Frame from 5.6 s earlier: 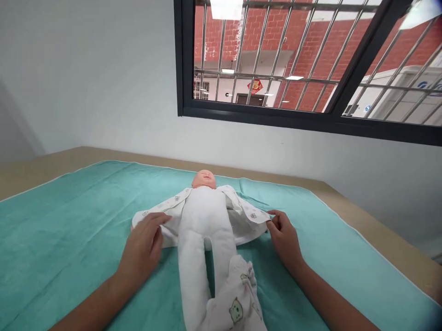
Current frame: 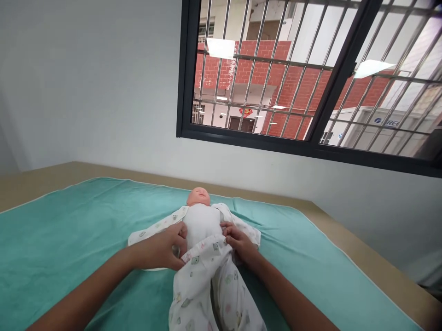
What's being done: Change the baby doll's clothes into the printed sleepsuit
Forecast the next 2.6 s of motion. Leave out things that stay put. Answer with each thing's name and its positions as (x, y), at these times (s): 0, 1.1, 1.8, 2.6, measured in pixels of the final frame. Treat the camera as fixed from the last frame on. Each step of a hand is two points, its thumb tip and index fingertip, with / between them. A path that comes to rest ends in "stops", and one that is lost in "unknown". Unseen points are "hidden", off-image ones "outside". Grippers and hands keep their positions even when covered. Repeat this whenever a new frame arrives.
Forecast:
white printed baby pants: (211, 285) (209, 291) (208, 281) (205, 273)
left hand: (183, 265)/(180, 262) (178, 242)/(173, 243) (180, 237)/(183, 229) (181, 238)/(181, 236)
right hand: (224, 238)/(226, 240) (221, 227)/(228, 229) (224, 232)/(225, 234) (219, 223)/(222, 230)

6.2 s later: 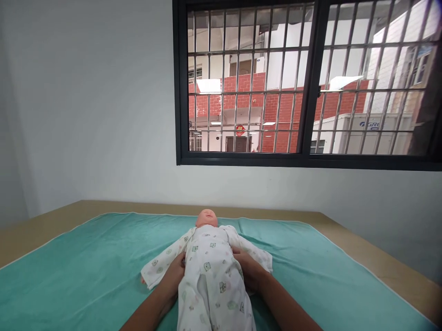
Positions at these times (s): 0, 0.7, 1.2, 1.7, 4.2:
baby doll: (209, 248) (210, 250) (208, 255) (206, 255) (213, 257)
white printed baby pants: (212, 280) (212, 283) (211, 289) hidden (214, 294)
left hand: (200, 261)/(200, 248) (197, 259)/(197, 252) (183, 260)/(183, 247) (180, 261)/(184, 243) (188, 256)/(196, 238)

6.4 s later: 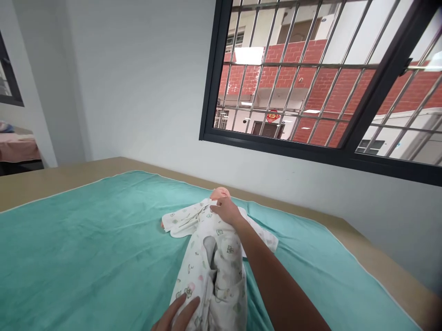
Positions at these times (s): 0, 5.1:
baby doll: (218, 230) (227, 223)

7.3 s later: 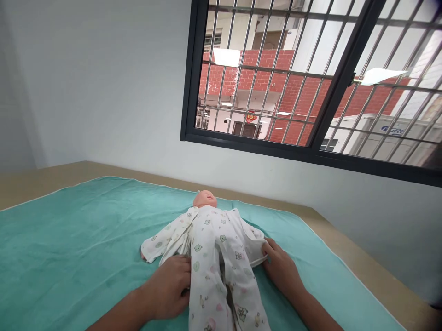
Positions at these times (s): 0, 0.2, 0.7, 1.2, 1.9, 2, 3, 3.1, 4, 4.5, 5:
white printed baby top: (207, 229) (209, 229) (209, 230) (206, 228) (200, 230) (201, 230) (219, 239) (215, 235) (211, 233) (209, 236) (209, 236)
right hand: (269, 257)/(264, 257) (273, 254)/(268, 254) (257, 244)/(259, 241) (250, 243)/(252, 237) (215, 267)/(197, 263) (217, 267)/(201, 262) (219, 277)/(204, 281) (225, 283)/(211, 287) (250, 239)/(247, 234) (250, 244)/(249, 240) (261, 240)/(263, 242)

